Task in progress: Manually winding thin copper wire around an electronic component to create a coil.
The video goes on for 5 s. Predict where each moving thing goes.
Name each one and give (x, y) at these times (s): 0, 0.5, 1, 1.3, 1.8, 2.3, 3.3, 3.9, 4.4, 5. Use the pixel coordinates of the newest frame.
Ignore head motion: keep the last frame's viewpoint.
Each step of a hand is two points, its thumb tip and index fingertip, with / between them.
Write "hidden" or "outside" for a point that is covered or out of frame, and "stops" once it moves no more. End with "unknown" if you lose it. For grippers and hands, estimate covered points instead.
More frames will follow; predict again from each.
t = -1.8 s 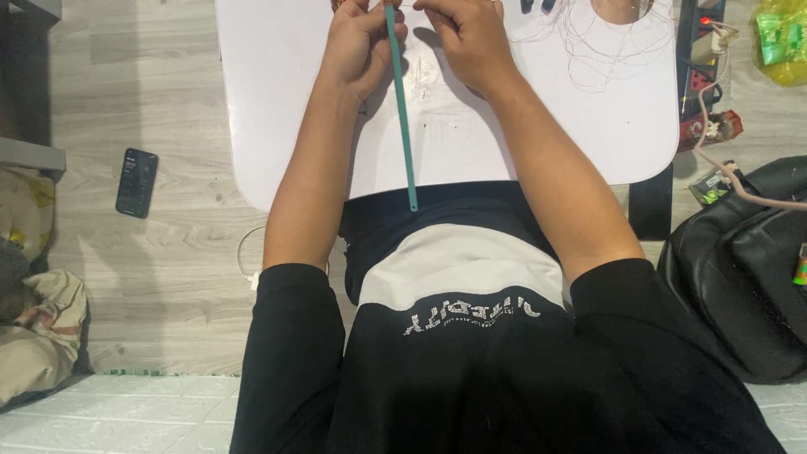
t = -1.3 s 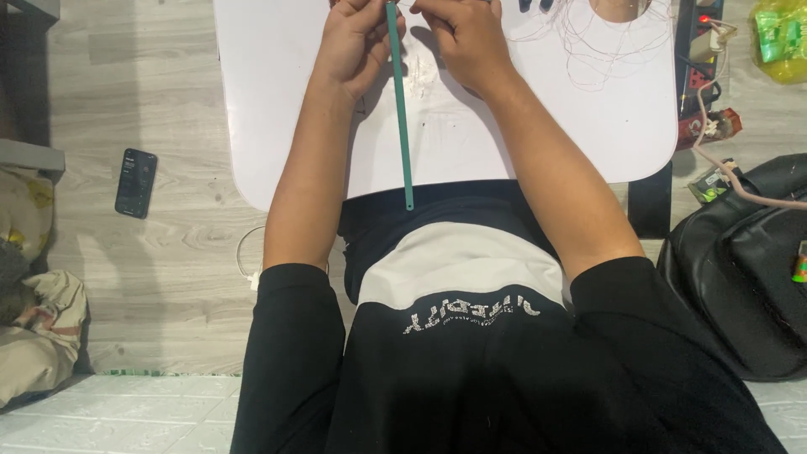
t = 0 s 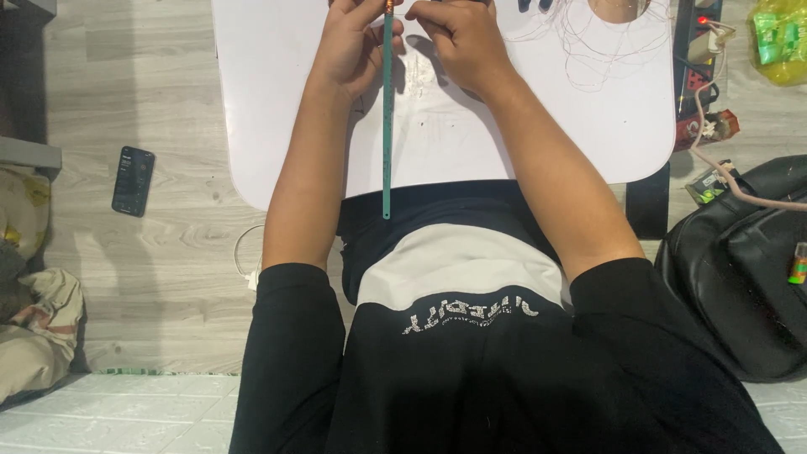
green hacksaw blade: (387, 113) (384, 104) (383, 106) (377, 117) (381, 113) (400, 112) (371, 104) (377, 110) (373, 104) (363, 110)
left hand: outside (385, 4)/outside outside outside outside/(398, 3) outside/(391, 8) outside/(392, 2) outside/(393, 2) outside (395, 3)/(397, 4)

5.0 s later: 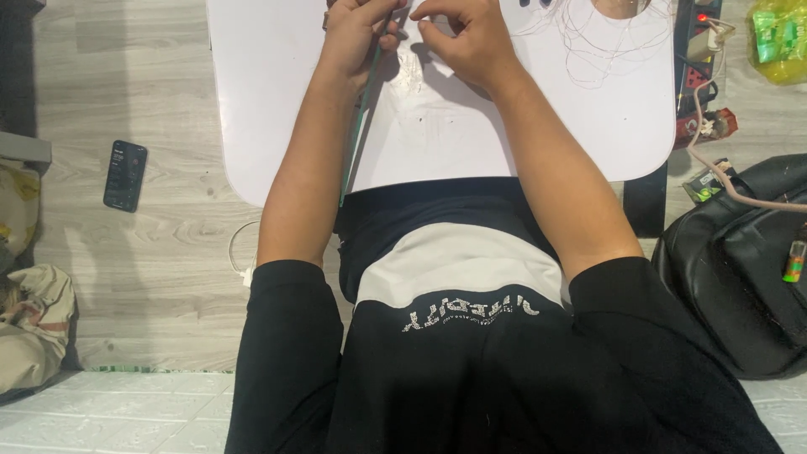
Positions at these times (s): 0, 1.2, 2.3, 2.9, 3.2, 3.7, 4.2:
green hacksaw blade: (361, 106) (411, 108) (421, 115) (410, 108) (410, 102) stops
left hand: outside (385, 0)/(395, 2) (399, 20)/(405, 9) (394, 7)/(401, 4) (391, 0)/outside stops
right hand: (423, 27)/(415, 22) (422, 12)/(414, 5) (426, 8)/(416, 9) (428, 6)/(421, 12) (430, 4)/(426, 18) (430, 6)/(420, 12) (433, 24)/(420, 8)

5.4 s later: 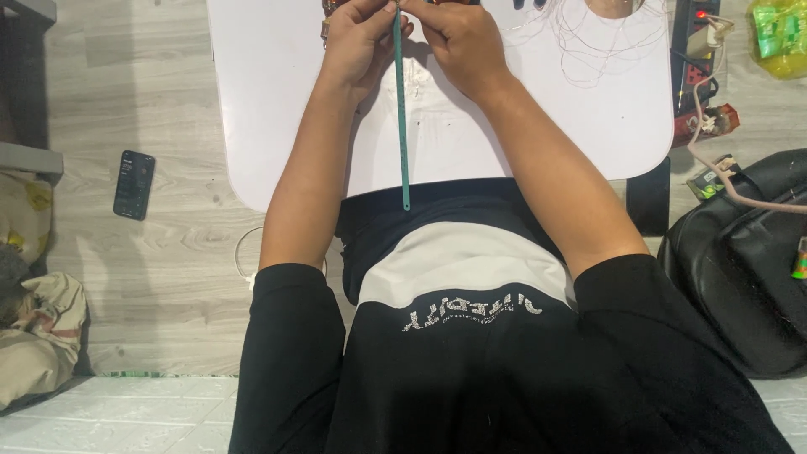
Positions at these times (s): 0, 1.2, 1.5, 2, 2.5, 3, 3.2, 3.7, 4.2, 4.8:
green hacksaw blade: (401, 106) (378, 106) (377, 105) (377, 102) (375, 103) (375, 102) (376, 102) (374, 101) (374, 107) (365, 103)
left hand: (393, 9)/outside (388, 8)/(398, 2) (394, 5)/(403, 6) (389, 3)/(396, 1) outside outside outside/(393, 4) outside/(396, 3) (402, 9)/(396, 4) outside
right hand: (425, 22)/(398, 3) (423, 29)/(394, 5) (433, 27)/(401, 3) (427, 21)/(423, 25) (431, 19)/(427, 22) (429, 21)/(425, 25) (429, 20)/(426, 24) (430, 14)/(426, 23) (429, 16)/(424, 19) (428, 24)/(419, 21)

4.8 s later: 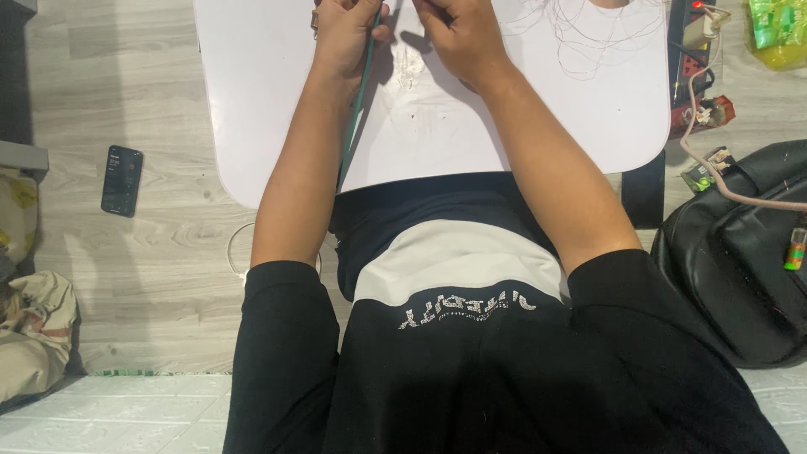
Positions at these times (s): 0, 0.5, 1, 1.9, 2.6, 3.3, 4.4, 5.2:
green hacksaw blade: (359, 97) (354, 114) (359, 100) (361, 98) (381, 101) (386, 104) (377, 104) (395, 104)
left hand: outside outside outside outside (395, 6)/(404, 3) (398, 0)/(405, 4) (400, 12)/(401, 4) (402, 13)/(403, 15)
right hand: (423, 15)/(413, 12) (423, 22)/(420, 29) (413, 11)/(405, 7) (414, 10)/(415, 22) (419, 9)/(409, 10) (414, 9)/(406, 8) (416, 9)/(405, 4) (421, 5)/(419, 16)

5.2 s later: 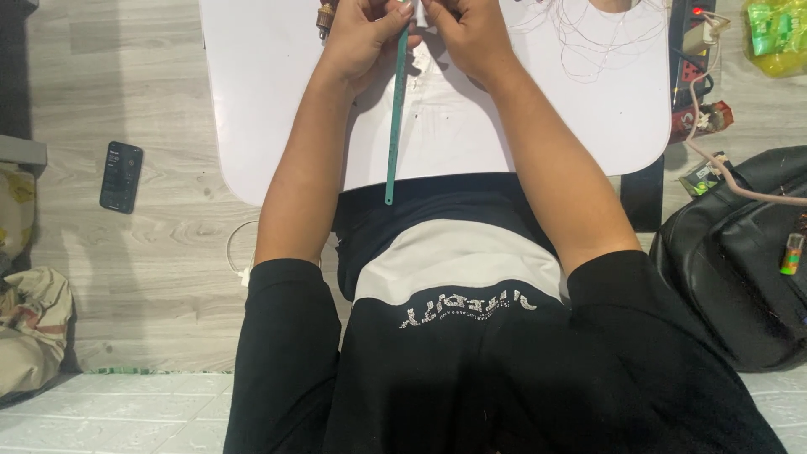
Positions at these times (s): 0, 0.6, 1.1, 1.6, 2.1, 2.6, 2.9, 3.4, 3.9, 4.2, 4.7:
green hacksaw blade: (397, 102) (396, 103) (401, 102) (369, 102) (372, 99) (375, 99) (380, 100) (379, 101) (376, 108) (376, 107) (392, 106)
left hand: (407, 10)/(407, 13) outside/(413, 7) outside/(410, 5) outside/(407, 10) outside/(408, 5) outside/(413, 12) outside/(415, 2) outside outside/(405, 15) outside outside/(408, 18)

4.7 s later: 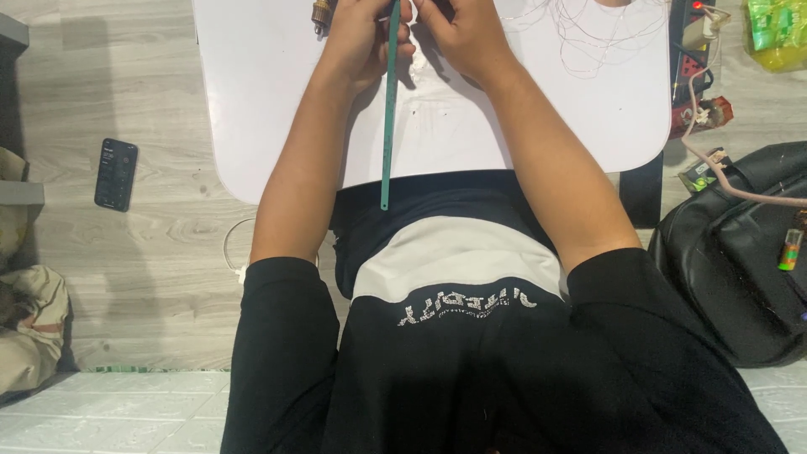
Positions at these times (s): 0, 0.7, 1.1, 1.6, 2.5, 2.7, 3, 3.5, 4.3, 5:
green hacksaw blade: (390, 105) (415, 102) (413, 102) (416, 103) (398, 102) (394, 102) (394, 103) (397, 103) (366, 99) (361, 98)
left hand: outside/(406, 16) outside outside outside/(406, 1) outside outside outside (397, 0)/outside outside outside

